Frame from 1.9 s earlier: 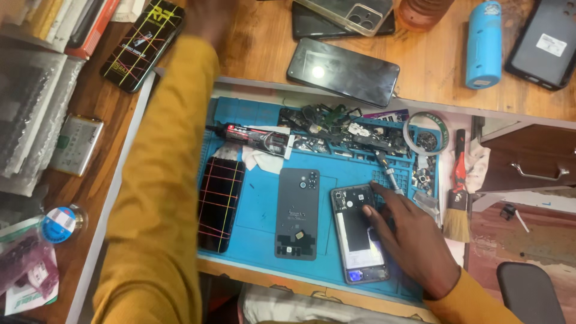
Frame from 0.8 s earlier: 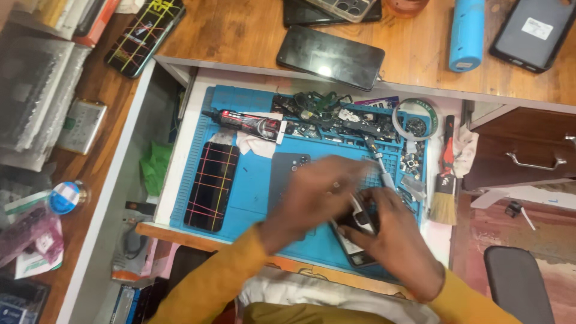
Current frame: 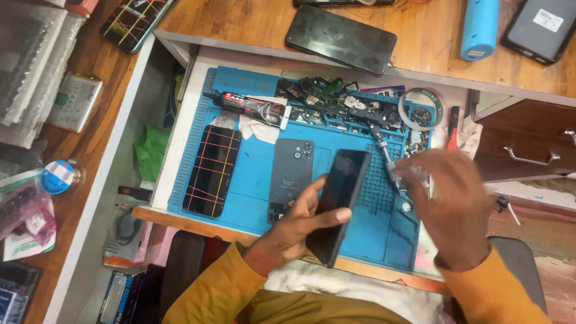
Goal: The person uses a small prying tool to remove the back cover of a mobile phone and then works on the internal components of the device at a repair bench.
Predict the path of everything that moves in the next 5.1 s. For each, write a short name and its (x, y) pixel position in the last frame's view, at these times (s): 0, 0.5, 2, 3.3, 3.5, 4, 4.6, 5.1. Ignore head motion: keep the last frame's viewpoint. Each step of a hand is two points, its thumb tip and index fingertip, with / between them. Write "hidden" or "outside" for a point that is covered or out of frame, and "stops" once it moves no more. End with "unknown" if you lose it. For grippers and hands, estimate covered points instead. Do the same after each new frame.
black smartphone with its back cover off: (337, 207) (307, 183) (284, 170) (280, 175) (280, 176) (282, 175) (282, 180) (287, 181)
small thin dark prying blade: hidden (413, 172) (332, 212) (332, 211) (332, 211) (332, 211) (332, 205) (334, 205)
left hand: (343, 213)/(341, 177) (315, 190)/(308, 150) (317, 185)/(284, 149) (317, 186)/(283, 156) (318, 187)/(281, 157) (321, 189)/(279, 156) (321, 191)/(281, 164) (324, 194)/(288, 164)
right hand: (396, 176)/(398, 172) (423, 168)/(420, 164) (344, 220)/(342, 209) (338, 221)/(341, 214) stops

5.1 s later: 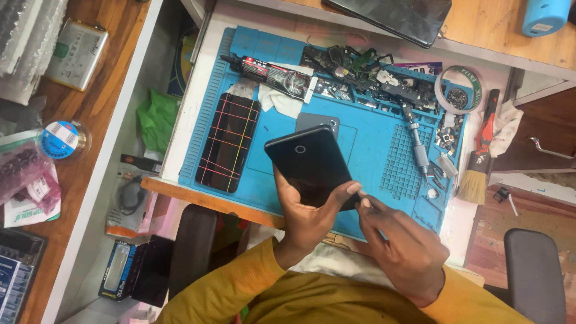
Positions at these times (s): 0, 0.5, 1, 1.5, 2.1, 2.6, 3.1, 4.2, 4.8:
black smartphone with its back cover off: (311, 168) (315, 163) (313, 165) (318, 167) (316, 169) (317, 167) (337, 181) (320, 174) (325, 182)
small thin dark prying blade: (360, 198) (358, 206) (362, 201) (365, 202) (364, 204) (364, 206) (372, 208) (367, 215) (369, 211)
left hand: (352, 186)/(314, 149) (348, 177)/(319, 137) (347, 181)/(308, 140) (350, 181)/(315, 144) (349, 186)/(311, 146) (349, 181)/(316, 146) (363, 197)/(347, 168) (347, 185)/(314, 140) (357, 198)/(318, 159)
right hand: (362, 212)/(368, 212) (363, 214)/(363, 205) (367, 210)/(370, 202) (366, 212)/(373, 207) (370, 212)/(375, 202) (370, 211)/(371, 202) (381, 214)/(385, 204) (377, 221)/(377, 209) (375, 219)/(381, 209)

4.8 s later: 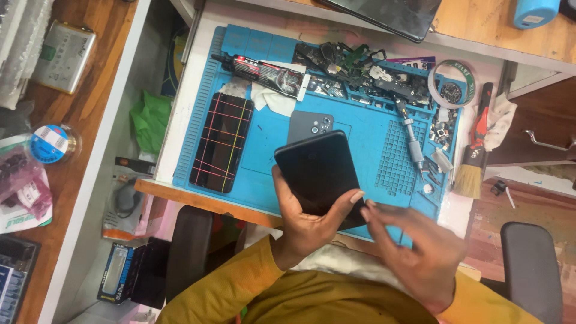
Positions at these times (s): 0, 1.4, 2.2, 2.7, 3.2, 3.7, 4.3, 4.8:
black smartphone with its back cover off: (321, 179) (322, 176) (322, 182) (324, 184) (327, 188) (329, 187) (336, 198) (336, 197)
left hand: (353, 194)/(314, 155) (347, 182)/(316, 140) (347, 191)/(311, 156) (347, 193)/(315, 154) (352, 200)/(319, 153) (354, 193)/(322, 152) (359, 199)/(339, 154) (359, 197)/(337, 154)
right hand: (372, 215)/(378, 205) (376, 218)/(379, 203) (370, 209)/(376, 201) (373, 214)/(372, 208) (379, 220)/(376, 216) (376, 222)/(383, 214) (387, 215)/(387, 199) (383, 219)/(386, 206)

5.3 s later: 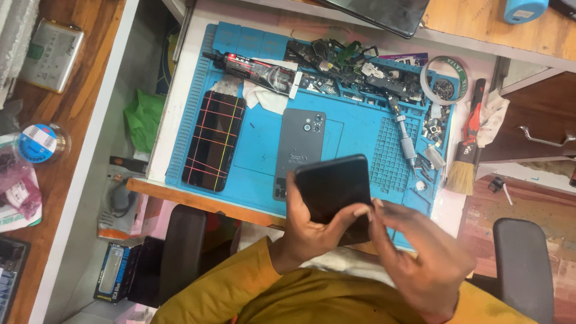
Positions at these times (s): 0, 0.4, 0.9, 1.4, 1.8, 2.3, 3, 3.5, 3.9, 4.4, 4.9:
black smartphone with its back cover off: (335, 198) (329, 196) (328, 199) (324, 188) (317, 193) (334, 203) (343, 212) (335, 208) (336, 223) (293, 211) (289, 208)
small thin dark prying blade: (372, 207) (368, 200) (367, 204) (388, 204) (365, 195) (371, 208) (380, 208) (375, 210) (377, 229) (384, 212) (378, 194)
left hand: (357, 206)/(329, 163) (354, 204)/(327, 163) (355, 207)/(328, 158) (346, 186)/(320, 150) (324, 177)/(316, 133) (353, 195)/(342, 162) (363, 217)/(332, 183) (357, 219)/(328, 181) (360, 236)/(334, 187) (280, 170)/(317, 175) (264, 163)/(322, 193)
right hand: (376, 214)/(383, 206) (374, 206)/(374, 198) (375, 209)/(375, 207) (395, 210)/(403, 199) (374, 196)/(367, 182) (381, 212)/(382, 196) (384, 212)/(395, 209) (387, 214)/(389, 201) (388, 224)/(389, 213) (391, 210)/(384, 191) (383, 200)/(378, 178)

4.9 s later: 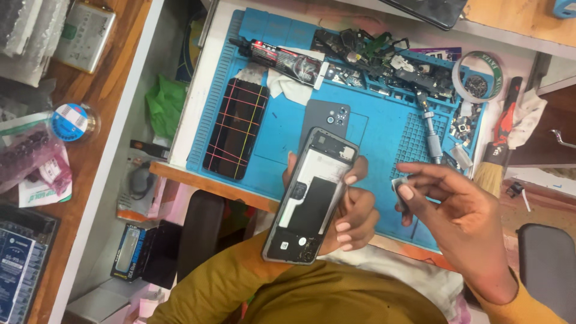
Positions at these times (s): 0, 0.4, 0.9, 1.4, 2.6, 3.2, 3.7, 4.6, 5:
black smartphone with its back cover off: (311, 196) (317, 199) (347, 215) (360, 197) (359, 204) (360, 209) (362, 215) (355, 201) (357, 186)
small thin dark prying blade: (400, 188) (403, 188) (402, 204) (398, 201) (398, 208) (398, 216) (398, 222) (393, 207) (387, 186)
left hand: (288, 150)/(345, 183) (296, 154)/(352, 185) (342, 182)/(359, 156) (378, 178)/(361, 143) (375, 214)/(351, 177) (377, 218)/(354, 180) (376, 211)/(361, 164) (372, 210)/(348, 177) (375, 189)/(352, 156)
right hand: (405, 195)/(400, 172) (409, 191)/(408, 170) (410, 208)/(404, 190) (405, 207)/(403, 191) (403, 214)/(406, 207) (403, 220)/(404, 214) (402, 215)/(403, 211) (400, 211)/(394, 206) (393, 202)/(399, 195)

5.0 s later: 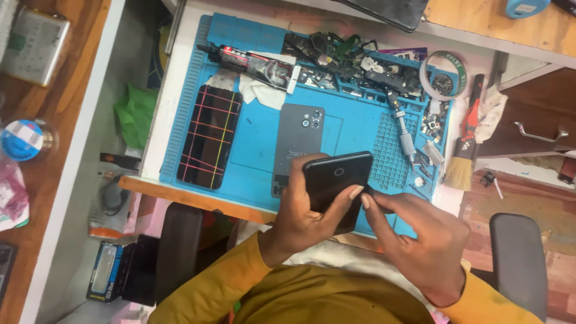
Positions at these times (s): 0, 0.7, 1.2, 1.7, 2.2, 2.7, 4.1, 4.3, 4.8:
black smartphone with its back cover off: (337, 191) (331, 202) (345, 212) (349, 222) (357, 228) (351, 220) (335, 210) (313, 196) (322, 210)
small thin dark prying blade: (365, 192) (369, 196) (375, 189) (380, 182) (380, 182) (380, 182) (380, 182) (378, 184) (377, 176)
left hand: (354, 193)/(330, 161) (348, 190)/(333, 149) (362, 210)/(348, 166) (368, 227)/(357, 181) (370, 238)/(362, 193) (369, 227)/(358, 182) (349, 193)/(337, 149) (317, 177)/(310, 143) (339, 200)/(318, 169)
right hand: (372, 206)/(378, 198) (385, 200)/(374, 186) (382, 213)/(375, 193) (389, 212)/(390, 212) (400, 209)/(405, 223) (400, 199)/(388, 194) (398, 182)/(394, 164) (387, 188)/(389, 174) (390, 187)/(384, 166)

